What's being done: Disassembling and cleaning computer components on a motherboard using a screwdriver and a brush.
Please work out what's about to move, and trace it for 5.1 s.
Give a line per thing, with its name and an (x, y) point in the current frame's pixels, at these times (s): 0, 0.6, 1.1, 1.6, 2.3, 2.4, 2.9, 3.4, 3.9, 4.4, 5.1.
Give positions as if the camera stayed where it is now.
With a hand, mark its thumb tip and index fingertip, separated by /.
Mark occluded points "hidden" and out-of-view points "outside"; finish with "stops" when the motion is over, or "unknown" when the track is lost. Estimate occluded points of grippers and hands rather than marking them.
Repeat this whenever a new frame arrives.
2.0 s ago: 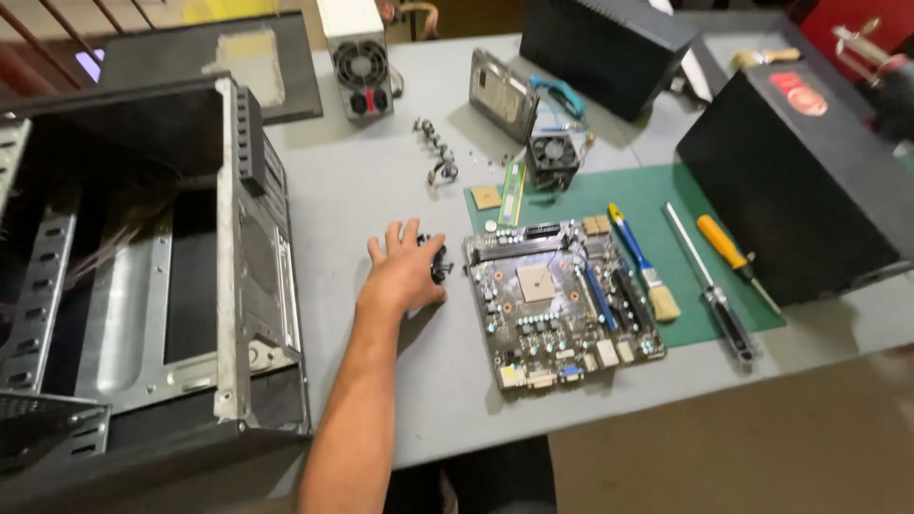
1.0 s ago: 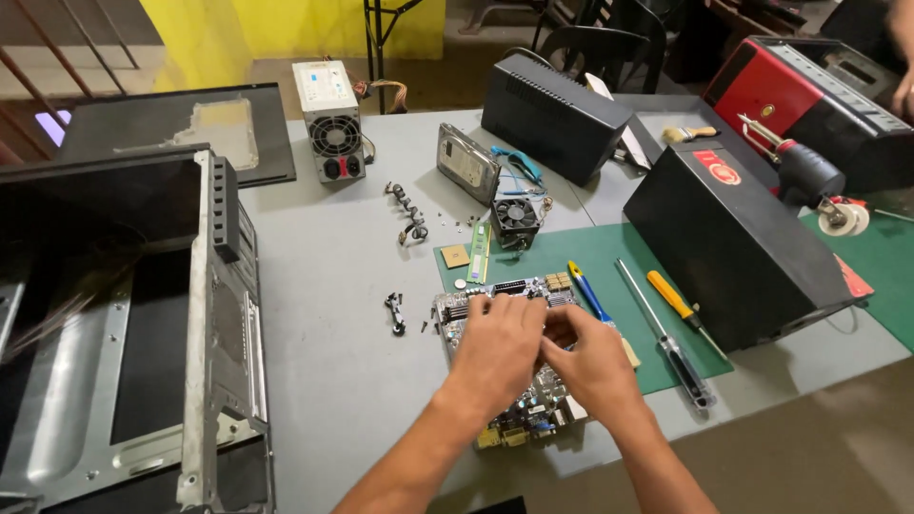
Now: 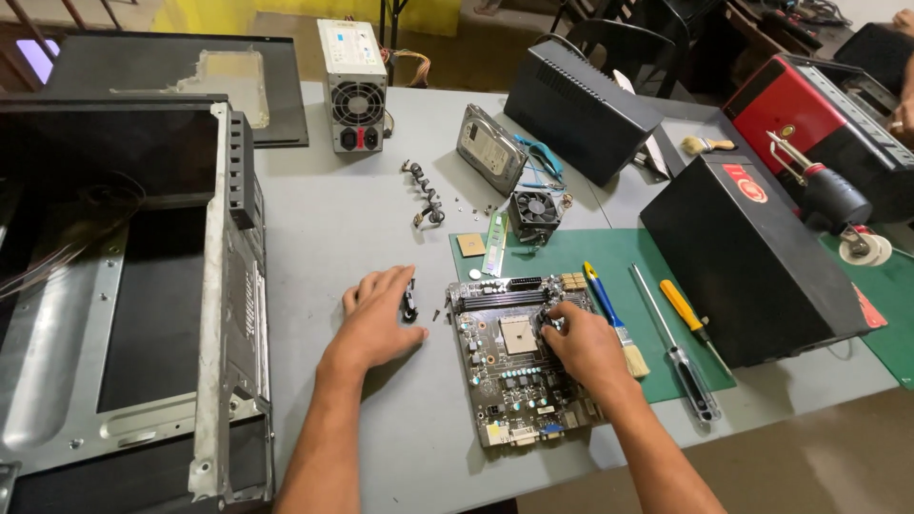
long screwdriver with black and clear handle: (678, 357) (678, 357) (678, 357) (679, 356) (742, 355) (773, 350) (705, 415) (702, 416) (703, 401) (729, 322) (692, 312)
left hand: (424, 333)/(411, 270) (425, 330)/(414, 270) (438, 316)/(437, 300) (451, 299)/(450, 293) (508, 329)/(511, 300) (513, 334)/(515, 302) (515, 341)/(522, 314) (516, 340)/(522, 315) (514, 349)/(532, 324) (557, 353)/(575, 314) (541, 347)/(563, 330)
right hand: (544, 334)/(547, 321) (545, 334)/(549, 320) (562, 319)/(572, 313) (678, 363)/(684, 359) (748, 368)/(765, 355) (794, 379)/(806, 362) (739, 442)/(736, 415) (738, 448)/(736, 419) (744, 447)/(747, 416) (760, 315)/(789, 288) (703, 304)/(726, 278)

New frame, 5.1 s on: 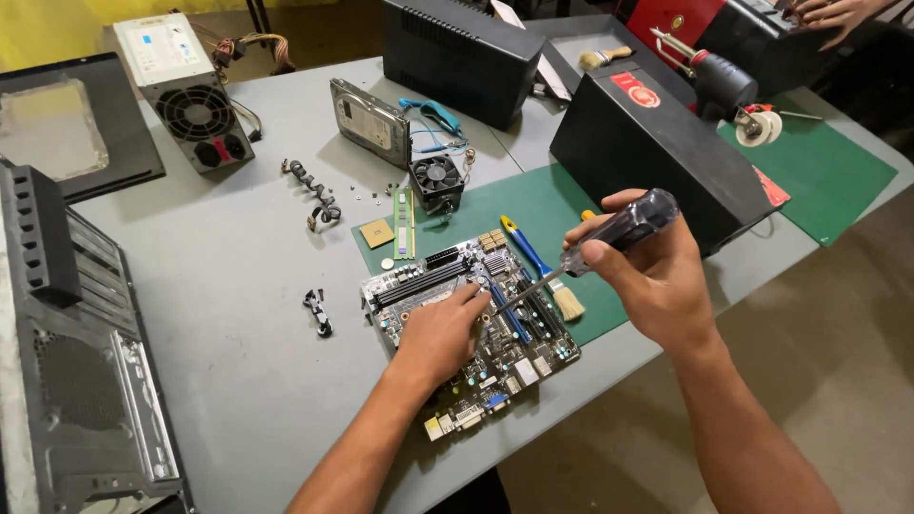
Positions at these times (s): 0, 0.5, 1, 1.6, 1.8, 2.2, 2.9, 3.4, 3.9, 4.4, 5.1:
long screwdriver with black and clear handle: (583, 257) (619, 257) (620, 256) (589, 253) (572, 248) (559, 236) (518, 253) (517, 256) (506, 268) (504, 267) (506, 275)
left hand: (470, 322)/(488, 297) (476, 336)/(489, 255) (489, 327)/(498, 257) (485, 329)/(491, 277) (486, 330)/(492, 282) (480, 327)/(492, 268) (480, 326)/(485, 267) (416, 265)/(418, 226) (369, 325)/(369, 311) (365, 319)/(372, 311) (387, 296)/(392, 284)
right hand: (589, 246)/(608, 210) (621, 241)/(640, 207) (619, 240)/(636, 206) (575, 243)/(592, 207) (549, 245)/(567, 207) (510, 248)/(561, 163) (524, 236)/(522, 205) (511, 222)/(549, 215) (507, 233)/(524, 219) (518, 254)/(515, 220) (512, 236)/(547, 236)

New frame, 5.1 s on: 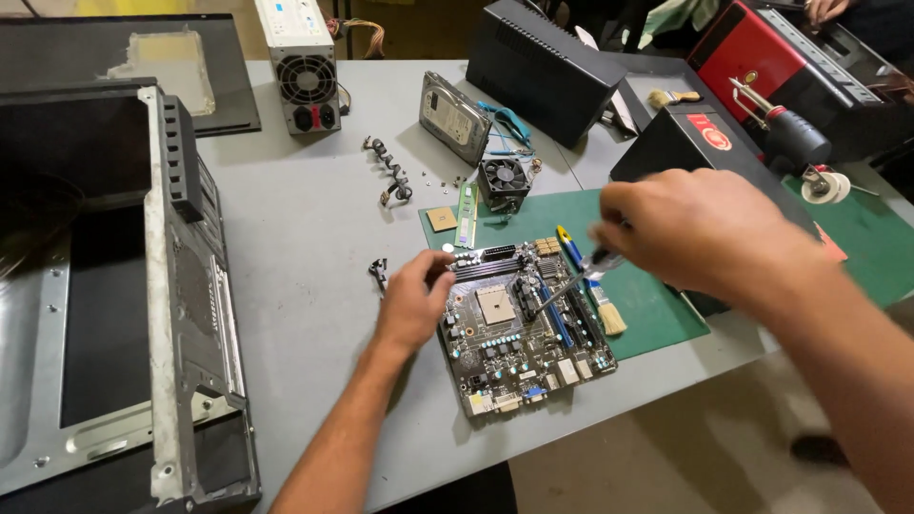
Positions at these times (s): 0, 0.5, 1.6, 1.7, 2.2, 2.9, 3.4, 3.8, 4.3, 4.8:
long screwdriver with black and clear handle: (601, 261) (597, 263) (596, 262) (610, 252) (628, 213) (608, 214) (622, 200) (659, 209) (622, 212) (600, 213)
left hand: (450, 276)/(455, 266) (453, 276)/(461, 262) (457, 276)/(470, 285) (465, 281)/(477, 288) (465, 284)/(471, 275) (465, 282)/(469, 269) (478, 284)/(481, 256) (539, 331)/(531, 246) (531, 321)/(527, 248) (527, 321)/(527, 254)
right hand: (597, 233)/(628, 240) (604, 264)/(599, 239) (595, 237)/(627, 242) (628, 225)/(638, 226) (683, 161)/(690, 170) (655, 159)/(657, 175) (672, 148)/(691, 130) (685, 164)/(687, 156) (632, 178)/(637, 173) (606, 179)/(612, 172)

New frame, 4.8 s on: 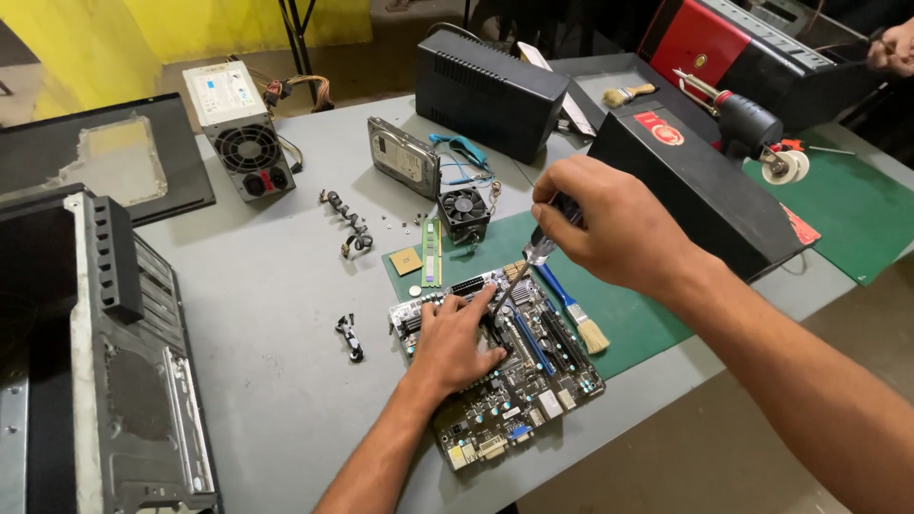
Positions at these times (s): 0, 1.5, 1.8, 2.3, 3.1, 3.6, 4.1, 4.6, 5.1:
long screwdriver with black and clear handle: (540, 246) (510, 265) (513, 270) (527, 262) (529, 261) (537, 268) (534, 270) (527, 260) (529, 271)
left hand: (500, 357)/(491, 286) (508, 346)/(488, 289) (531, 303)/(520, 276) (538, 286)/(528, 277) (529, 280)/(532, 280) (539, 292)/(540, 286) (534, 292)/(530, 277) (527, 292)/(529, 256) (536, 292)/(533, 278)
right hand: (540, 210)/(545, 202) (504, 235)/(528, 224) (505, 238)/(516, 234) (526, 203)/(534, 207) (547, 237)/(544, 227) (554, 233)/(544, 216) (543, 232)/(538, 213) (530, 223)/(571, 214) (532, 217)/(572, 227)

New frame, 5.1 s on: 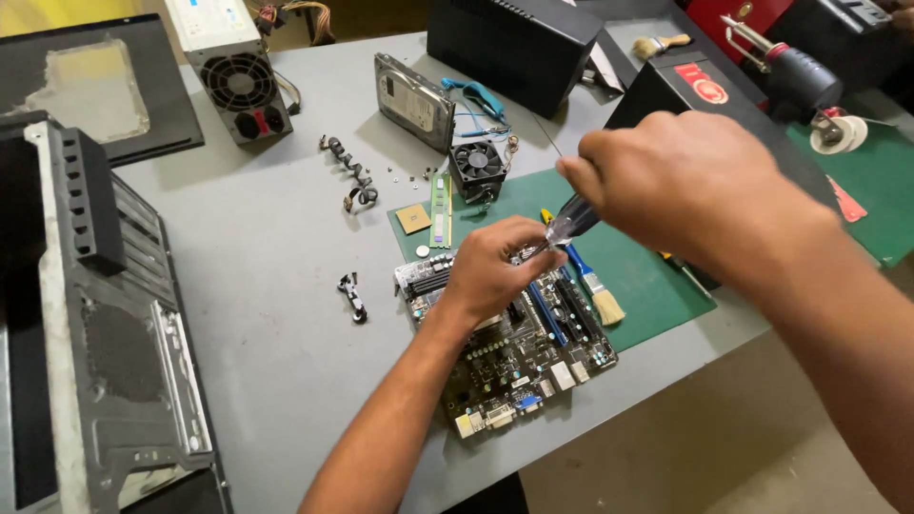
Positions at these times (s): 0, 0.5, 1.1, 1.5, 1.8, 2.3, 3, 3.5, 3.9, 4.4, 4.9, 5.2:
long screwdriver with black and clear handle: (561, 231) (557, 222) (563, 222) (565, 229) (571, 235) (561, 222) (563, 228) (560, 222) (559, 219) (581, 216) (600, 243) (599, 242)
left hand: (562, 254)/(559, 239) (566, 257)/(543, 250) (555, 256)/(545, 250) (558, 262)/(551, 255) (553, 265)/(550, 255) (545, 257)/(540, 260) (546, 253)/(528, 264) (546, 255)/(524, 270) (546, 272)/(538, 259) (550, 257)/(557, 237) (566, 292)/(571, 285) (564, 291)/(569, 284)
right hand: (572, 169)/(615, 183) (547, 191)/(552, 150) (564, 212)/(571, 178) (555, 186)/(605, 189) (592, 219)/(564, 204) (588, 197)/(581, 197) (561, 210)/(588, 179) (579, 211)/(569, 192) (569, 209)/(576, 198) (592, 198)/(593, 157) (613, 226)/(617, 193) (609, 228)/(617, 195)

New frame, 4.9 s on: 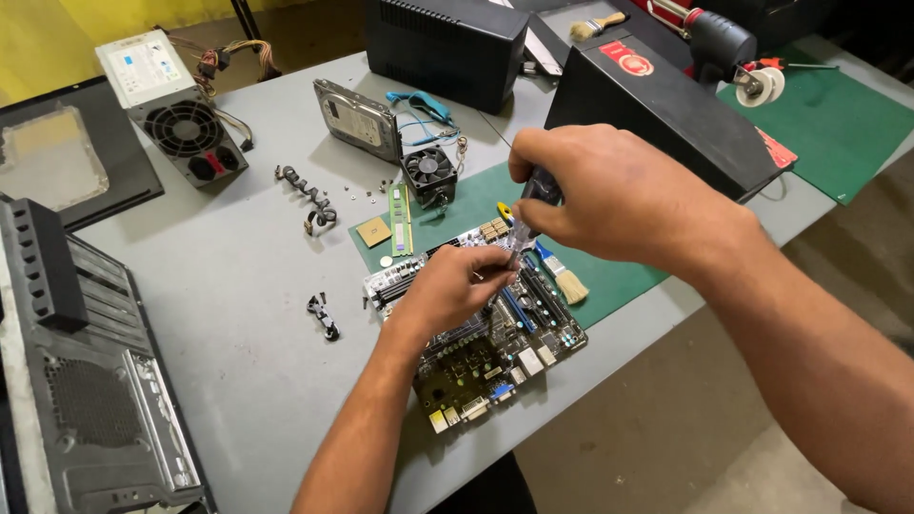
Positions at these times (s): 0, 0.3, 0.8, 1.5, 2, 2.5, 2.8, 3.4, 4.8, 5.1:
long screwdriver with black and clear handle: (521, 231) (521, 230) (517, 237) (517, 246) (526, 243) (524, 255) (523, 255) (513, 259) stops
left hand: (515, 282)/(520, 274) (513, 281)/(518, 273) (513, 287)/(511, 285) (524, 287)/(504, 275) (523, 282)/(518, 261) (521, 285)/(503, 265) (516, 288)/(506, 276) (525, 285)/(523, 276) (521, 284)/(521, 278) (477, 271)/(479, 251)
right hand: (529, 214)/(529, 182) (526, 215)/(530, 184) (528, 237)/(511, 223) (500, 200)/(566, 203) (519, 182)/(553, 200) (495, 204)/(542, 213) (524, 213)/(533, 213) (526, 244)/(528, 226) (519, 238)/(554, 229) (503, 239)/(531, 235)

